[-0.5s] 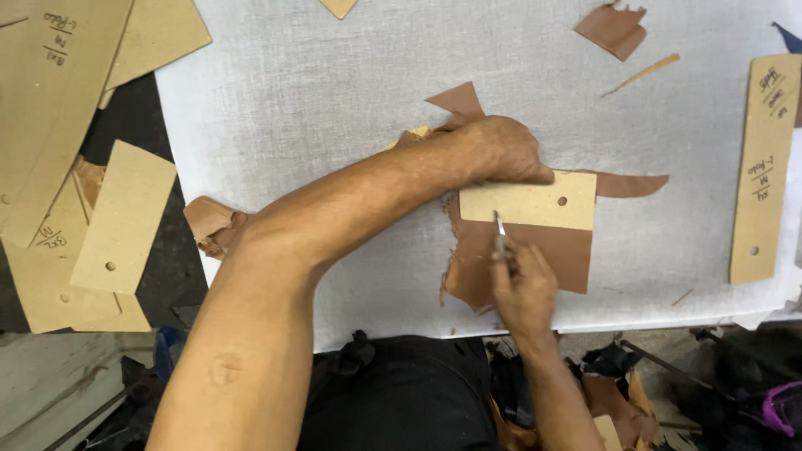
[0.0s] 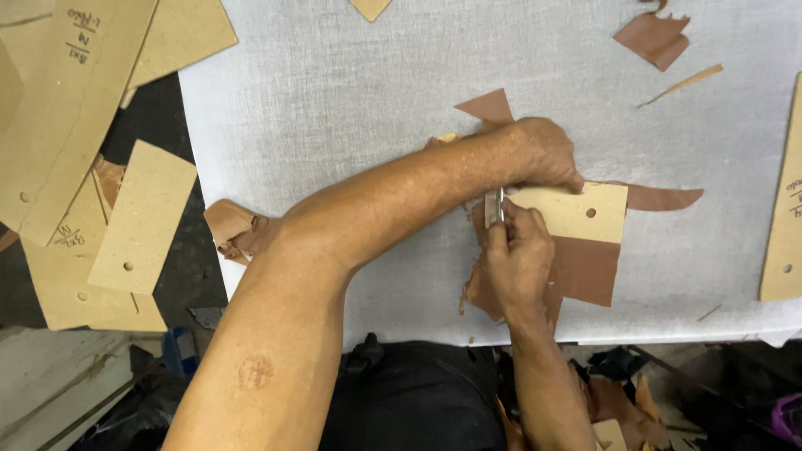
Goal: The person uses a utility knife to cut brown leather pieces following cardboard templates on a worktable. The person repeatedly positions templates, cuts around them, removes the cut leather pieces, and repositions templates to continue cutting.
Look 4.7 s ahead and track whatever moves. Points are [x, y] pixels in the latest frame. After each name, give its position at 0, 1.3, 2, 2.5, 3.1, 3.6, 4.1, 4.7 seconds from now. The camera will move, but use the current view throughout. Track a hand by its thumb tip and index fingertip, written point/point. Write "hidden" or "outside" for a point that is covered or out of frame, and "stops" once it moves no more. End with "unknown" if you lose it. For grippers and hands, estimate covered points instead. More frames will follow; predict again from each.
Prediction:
utility knife: [499, 207] hidden [610, 215] outside outside outside outside [594, 62]
rectangular cardboard template with hole: [561, 210] [547, 202] [475, 58] [461, 67] [426, 79] [429, 75] [457, 68] [465, 63]
rectangular brown leather cutout: hidden hidden [571, 192] [668, 125] stops
left hand: [573, 194]/[539, 182] [505, 182]/[561, 187] [461, 125]/[463, 64] [455, 137]/[448, 85] [421, 150]/[410, 100] [424, 146]/[414, 94] [453, 138]/[444, 81] [451, 128]/[450, 64]
right hand: [495, 216]/[501, 203] [567, 253]/[546, 227] [610, 195]/[625, 196] outside outside outside outside [619, 38]/[615, 25]

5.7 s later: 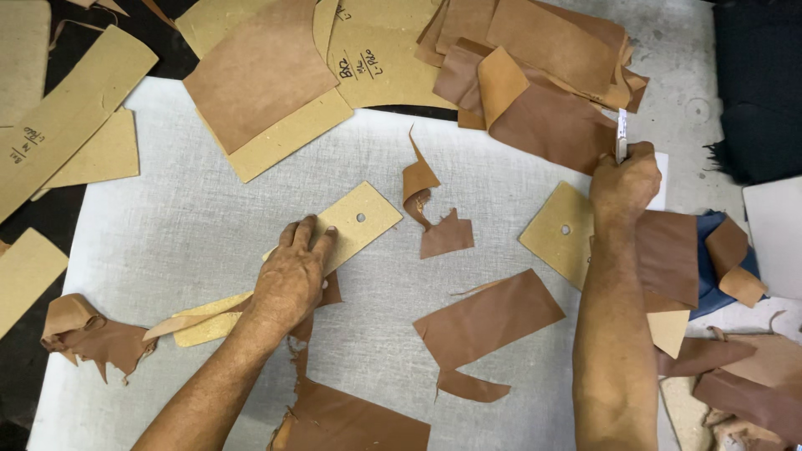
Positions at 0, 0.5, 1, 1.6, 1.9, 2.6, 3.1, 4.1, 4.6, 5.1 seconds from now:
utility knife: [622, 135] [599, 260] [575, 393] [529, 403] [533, 399] [455, 441] outside outside outside [327, 408]
rectangular cardboard template with hole: [341, 232] [344, 227] [416, 268] [520, 295] [484, 190] hidden hidden hidden hidden hidden
rectangular brown leather cutout: [489, 318] [489, 318] [489, 318] [499, 306] hidden hidden hidden hidden hidden hidden
narrow rounded cardboard template: [213, 323] [213, 323] [213, 323] [213, 323] [213, 323] [213, 323] [215, 324] [371, 435] [372, 441] [374, 430]
wide brown leather panel: [549, 123] [551, 39] [397, 225] [397, 225] [397, 225] hidden hidden hidden hidden hidden
ragged brown leather remnant: [351, 422] [351, 422] [351, 422] [351, 422] [351, 422] [350, 442] outside stops
left hand: [317, 273]/[328, 229] [323, 277]/[334, 227] [385, 326]/[386, 257] [488, 289]/[491, 284] [518, 247]/[517, 230] [315, 408]/[316, 380] [253, 320]/[251, 306] [348, 420]/[356, 384] [348, 417]/[360, 390] [388, 384]/[399, 391]
right hand: [613, 160]/[627, 157] outside [560, 386]/[570, 390] [533, 400]/[531, 401] [530, 412]/[530, 398] outside/[457, 450] outside outside outside [321, 416]/[332, 406]

